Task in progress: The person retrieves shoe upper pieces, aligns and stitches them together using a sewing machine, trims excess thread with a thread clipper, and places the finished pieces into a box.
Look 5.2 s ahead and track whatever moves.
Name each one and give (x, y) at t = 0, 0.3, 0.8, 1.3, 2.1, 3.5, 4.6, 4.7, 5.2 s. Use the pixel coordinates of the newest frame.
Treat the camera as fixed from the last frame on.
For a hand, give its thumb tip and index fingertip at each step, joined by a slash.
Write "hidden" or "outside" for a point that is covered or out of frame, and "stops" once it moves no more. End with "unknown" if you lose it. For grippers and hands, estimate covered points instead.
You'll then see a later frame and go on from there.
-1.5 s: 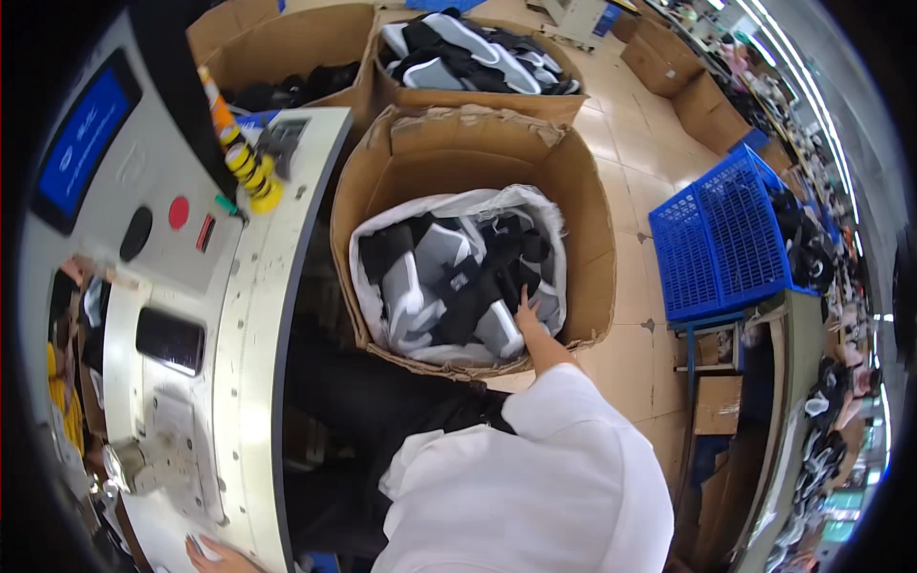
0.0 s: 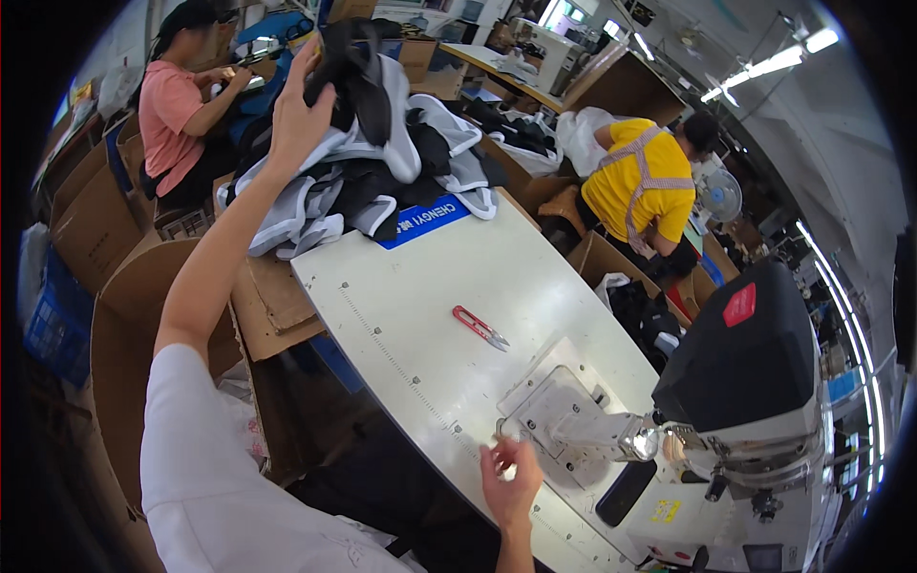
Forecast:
black and gray shoe upper: (367, 89) (461, 354) (514, 417) (531, 385) (544, 369) (597, 463) stops
left hand: (326, 88)/(318, 42) (458, 265)/(491, 264) (430, 380)/(491, 302) (546, 330)/(562, 320) (581, 337)/(606, 323) (596, 442)/(618, 435) (595, 436)/(624, 429) stops
right hand: (480, 449)/(496, 442) (485, 393)/(540, 351) (558, 400)/(532, 389) (570, 423)/(533, 433) (614, 425)/(613, 426) (613, 473)/(625, 453) (609, 468)/(634, 447) (614, 466)/(644, 448) (612, 464)/(634, 442)

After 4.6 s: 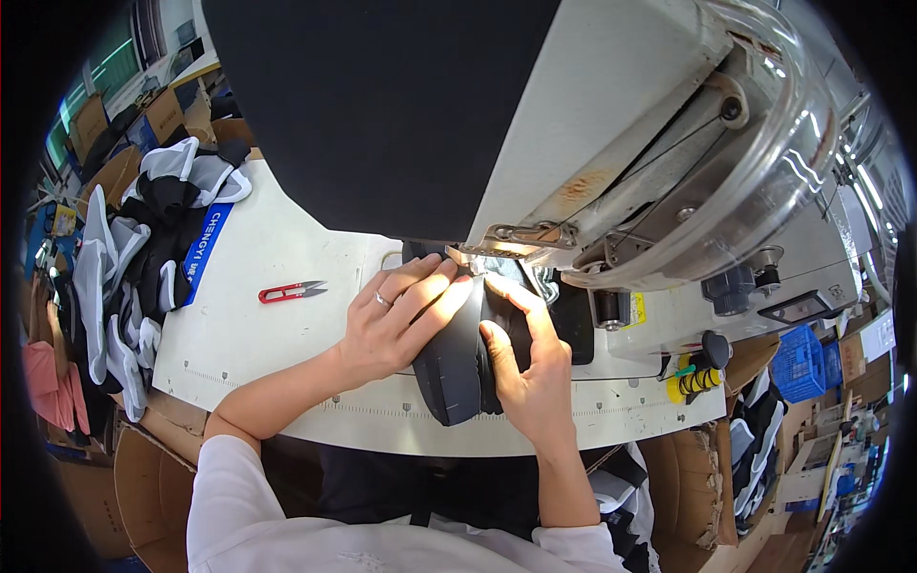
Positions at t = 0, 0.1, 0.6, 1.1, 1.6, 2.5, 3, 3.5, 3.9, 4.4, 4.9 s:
black and gray shoe upper: (461, 341) (462, 340) (463, 335) (454, 341) (456, 338) (461, 337) (464, 324) (470, 309) (481, 295) (485, 282) (483, 277)
left hand: (439, 312)/(458, 283) (437, 311)/(458, 281) (439, 303)/(458, 274) (438, 303)/(457, 279) (436, 300)/(454, 279) (449, 350)/(464, 316) (449, 334)/(464, 295) (433, 326)/(455, 300) (434, 315)/(455, 304) (437, 302)/(460, 293) (430, 302)/(450, 299)
right hand: (490, 334)/(500, 288) (492, 329)/(515, 281) (489, 327)/(497, 282) (487, 322)/(494, 284) (487, 316)/(502, 271) (489, 318)/(502, 273) (489, 316)/(508, 274) (488, 313)/(508, 270) (491, 310)/(506, 268) (498, 301)/(507, 273) (495, 312)/(507, 317)

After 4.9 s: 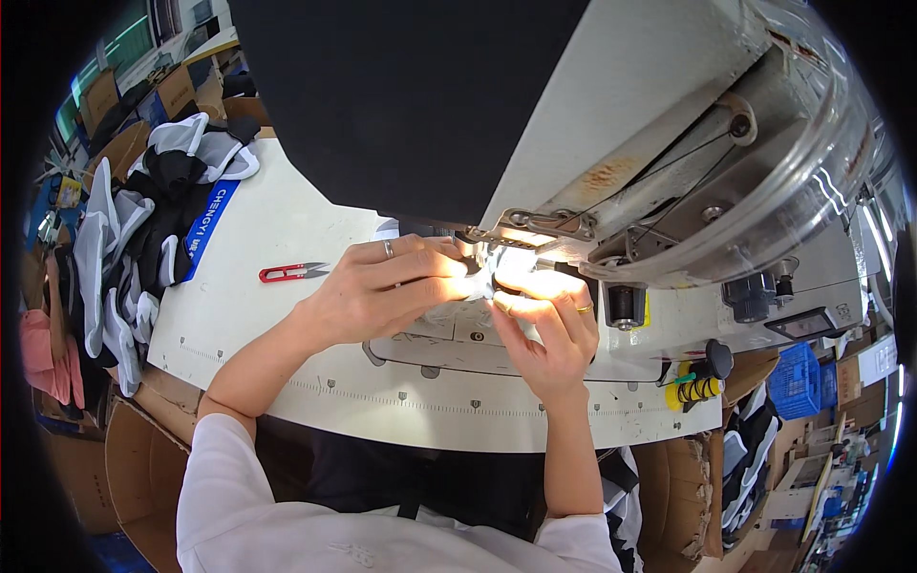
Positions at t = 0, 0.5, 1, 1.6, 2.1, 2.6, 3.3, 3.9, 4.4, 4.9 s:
black and gray shoe upper: (490, 268) (495, 265) (497, 259) (481, 249) (387, 250) (303, 377) (302, 374) (354, 412) (390, 370) (438, 353)
left hand: (434, 290)/(454, 288) (436, 291)/(456, 290) (435, 283)/(456, 281) (441, 273)/(455, 268) (359, 255)/(351, 206) (198, 332)/(210, 282) (169, 420)/(169, 349) (234, 488)/(239, 418) (279, 325)/(294, 293) (435, 289)/(436, 282)
right hand: (499, 305)/(512, 310) (501, 308)/(502, 301) (502, 301)/(494, 294) (494, 290)/(506, 284) (379, 328)/(406, 285) (453, 382)/(453, 379) (439, 416)/(382, 326) (422, 384)/(407, 366) (530, 306)/(514, 308) (519, 295)/(531, 289)

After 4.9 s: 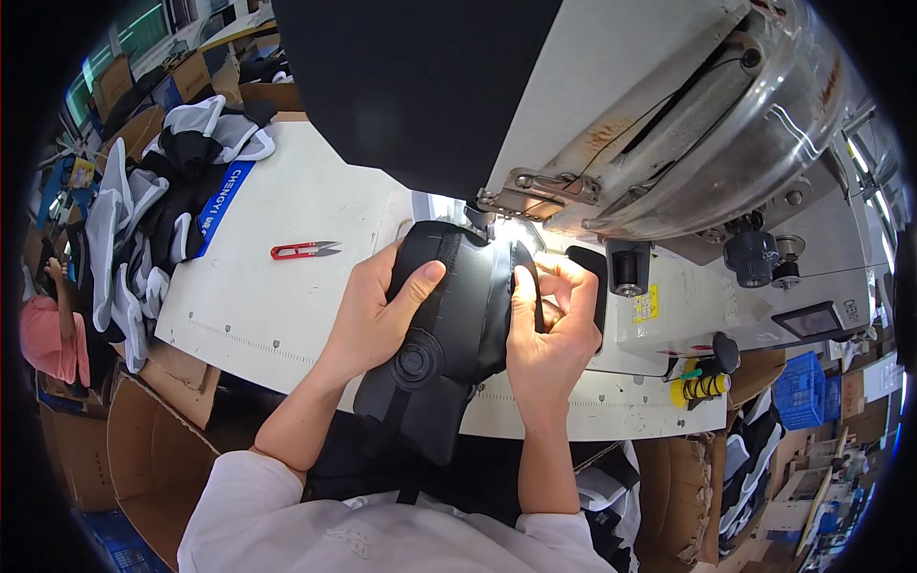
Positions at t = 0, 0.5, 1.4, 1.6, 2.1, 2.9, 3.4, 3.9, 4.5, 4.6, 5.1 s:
black and gray shoe upper: (444, 329) (447, 321) (443, 320) (440, 321) (447, 315) (455, 303) (475, 292) (477, 298) (487, 309) (493, 306) (493, 303)
left hand: (444, 265)/(446, 260) (445, 255)/(449, 258) (443, 249)/(447, 255) (445, 242)/(450, 247) (456, 371)/(452, 245) (456, 407)/(483, 387) (432, 354)/(478, 340) (413, 341)/(466, 330) (433, 319)/(472, 300) stops
right hand: (527, 275)/(540, 269) (513, 281)/(518, 263) (510, 276)/(513, 264) (510, 275)/(513, 262) (502, 322)/(514, 294) (522, 331)/(498, 310) (522, 322)/(512, 291) (528, 322)/(501, 311) (538, 288)/(516, 274) (542, 281)/(543, 257) (539, 280)/(553, 267)

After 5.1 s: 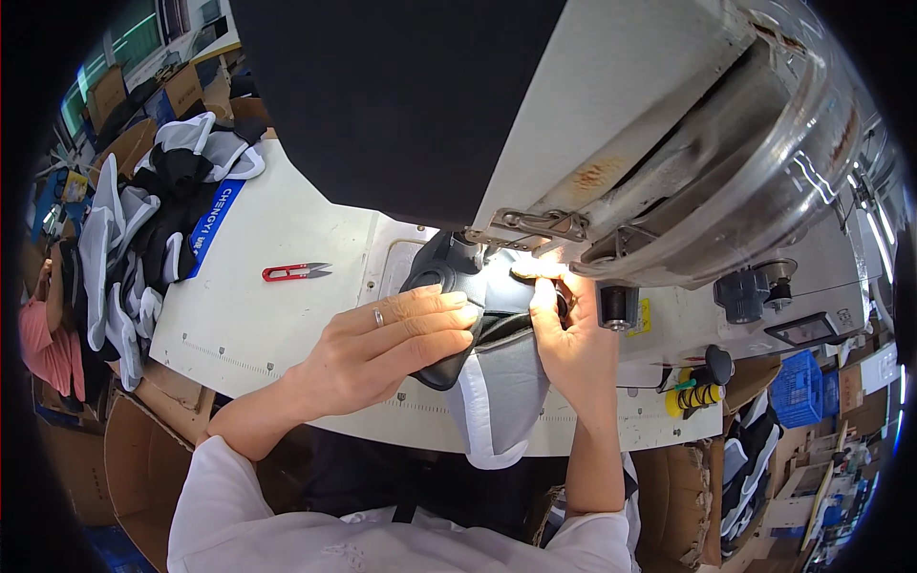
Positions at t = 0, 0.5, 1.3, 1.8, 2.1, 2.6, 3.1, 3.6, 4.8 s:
black and gray shoe upper: (484, 327) (490, 328) (486, 317) (418, 374) (406, 393) (338, 201) (437, 265) (438, 267) (443, 259)
left hand: (422, 349)/(461, 332) (414, 331)/(457, 315) (445, 306)/(457, 273) (380, 317)/(373, 306) (392, 415)/(374, 352) (331, 152)/(338, 126) (425, 315)/(448, 302) (425, 318)/(443, 307) (421, 262)/(438, 237)
right hand: (530, 302)/(544, 288) (548, 277)/(551, 286) (531, 289)/(543, 293) (454, 387)/(460, 296) (437, 398)/(434, 315) (549, 281)/(555, 262) (510, 258)/(518, 239) (507, 271)/(510, 257) (532, 250)/(529, 254)

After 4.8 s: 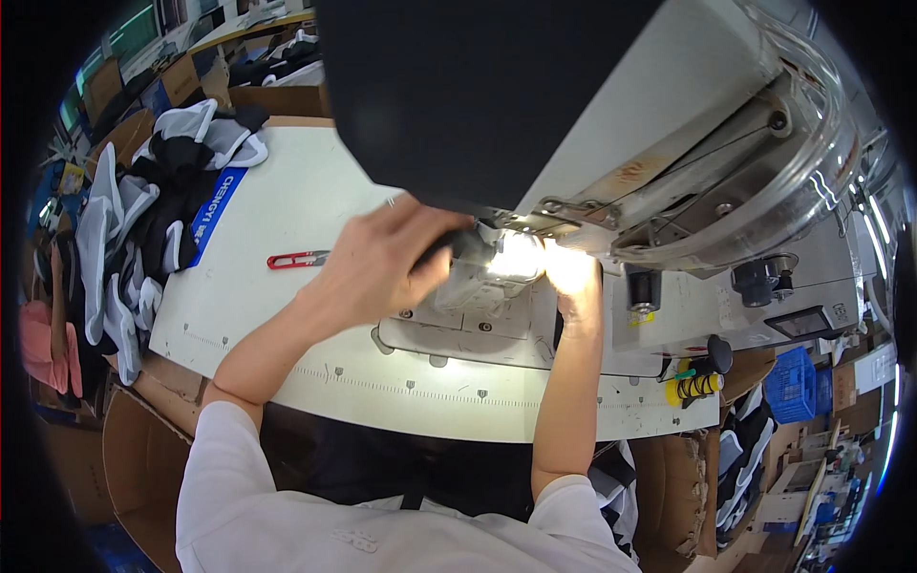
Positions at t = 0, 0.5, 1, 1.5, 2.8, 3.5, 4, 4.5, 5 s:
black and gray shoe upper: (456, 246) (353, 252) (445, 369) (451, 359) (474, 367) (459, 428) (471, 398) (445, 353) (432, 352)
left hand: (438, 249)/(457, 225) (279, 115)/(290, 151) (452, 259)/(452, 227) (464, 284)/(459, 249) (469, 291)/(446, 261) (443, 284)/(429, 265) (461, 274)/(454, 260) (458, 225)/(465, 207) (472, 225)/(477, 205)
right hand: (540, 240)/(537, 244) (355, 283)/(386, 265) (436, 336)/(483, 360) (472, 353)/(470, 332) (529, 390)/(564, 371) (473, 354)/(479, 357) (480, 320)/(482, 320) (498, 295)/(492, 294) (483, 299)/(479, 295)

